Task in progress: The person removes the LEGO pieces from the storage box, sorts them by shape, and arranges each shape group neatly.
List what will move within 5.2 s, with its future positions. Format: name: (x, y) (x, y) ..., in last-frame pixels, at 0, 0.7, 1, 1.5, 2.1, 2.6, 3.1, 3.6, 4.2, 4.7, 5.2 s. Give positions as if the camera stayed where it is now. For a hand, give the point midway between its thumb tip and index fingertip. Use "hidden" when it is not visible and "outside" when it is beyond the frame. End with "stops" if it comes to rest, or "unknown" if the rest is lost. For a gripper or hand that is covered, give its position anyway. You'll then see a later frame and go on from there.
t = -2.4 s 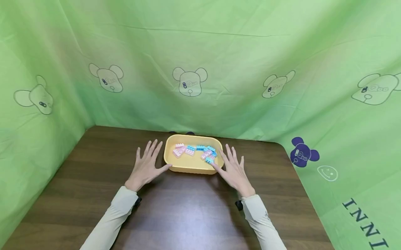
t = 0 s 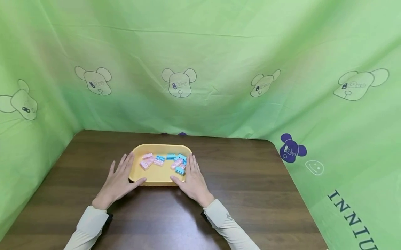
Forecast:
yellow plastic storage box: (160, 165) (146, 171) stops
pink LEGO brick: (159, 162) (146, 168) (143, 169) (143, 169) (143, 169) (143, 169) (143, 169) (142, 169) (142, 169) (143, 165) (151, 165)
blue LEGO brick: (160, 158) (148, 163) stops
pink LEGO brick: (144, 165) (131, 170) (127, 172) stops
left hand: (150, 166) (136, 172) unknown
right hand: (191, 167) (177, 173) unknown

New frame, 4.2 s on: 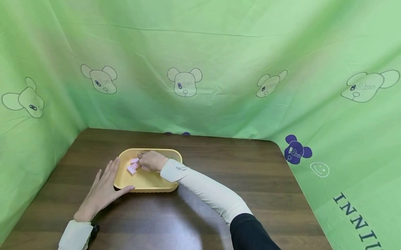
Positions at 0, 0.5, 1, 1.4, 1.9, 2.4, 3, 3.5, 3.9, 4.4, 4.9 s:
pink LEGO brick: (146, 168) (148, 164) (156, 164) (162, 163) (173, 163) (183, 161) (191, 165) (191, 169) stops
right hand: (153, 167) (158, 163) (165, 166) (171, 166) (181, 163) (191, 162) (199, 167) (200, 171) (199, 172) (199, 172) (200, 161)

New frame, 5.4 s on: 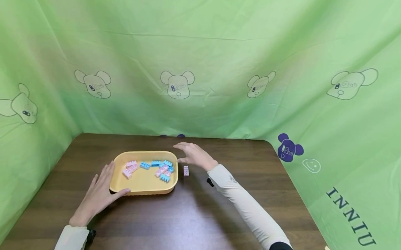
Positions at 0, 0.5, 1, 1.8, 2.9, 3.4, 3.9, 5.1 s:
right hand: (186, 154) (173, 156) (162, 158) (154, 162) (154, 165) (155, 165) (154, 165) (158, 161)

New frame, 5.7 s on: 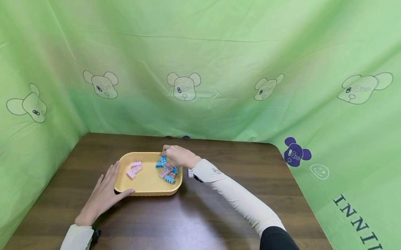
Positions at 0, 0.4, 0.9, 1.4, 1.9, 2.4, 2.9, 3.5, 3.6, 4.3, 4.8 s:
blue LEGO brick: (164, 160) (171, 158) (181, 159) (190, 161) (195, 167) (197, 172) stops
right hand: (173, 161) (180, 159) (190, 160) (199, 163) (205, 168) (207, 173) (206, 173) (199, 159) (196, 158) (180, 155) (166, 158)

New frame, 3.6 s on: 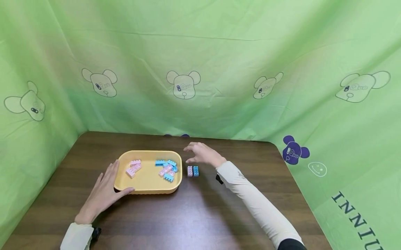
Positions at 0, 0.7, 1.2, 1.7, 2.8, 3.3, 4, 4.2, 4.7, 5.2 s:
pink LEGO brick: (130, 172) (130, 172) (130, 172) (130, 172) (129, 171) (129, 171) (130, 171) (129, 172) (136, 166) (145, 163)
right hand: (196, 157) (179, 153) (166, 157) (153, 163) (139, 171) (140, 172) (139, 171) (139, 170) (145, 166) (154, 163)

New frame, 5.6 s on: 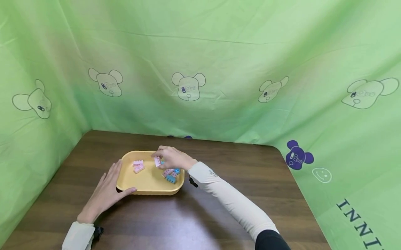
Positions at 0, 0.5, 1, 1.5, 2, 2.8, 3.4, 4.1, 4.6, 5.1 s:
pink LEGO brick: (157, 161) (168, 161) (180, 159) (193, 162) (203, 168) (205, 173) (205, 172) (205, 173) (205, 173) hidden
right hand: (166, 162) (176, 162) (189, 160) (202, 163) (212, 169) (214, 174) (213, 173) (208, 157) (189, 150) (165, 149)

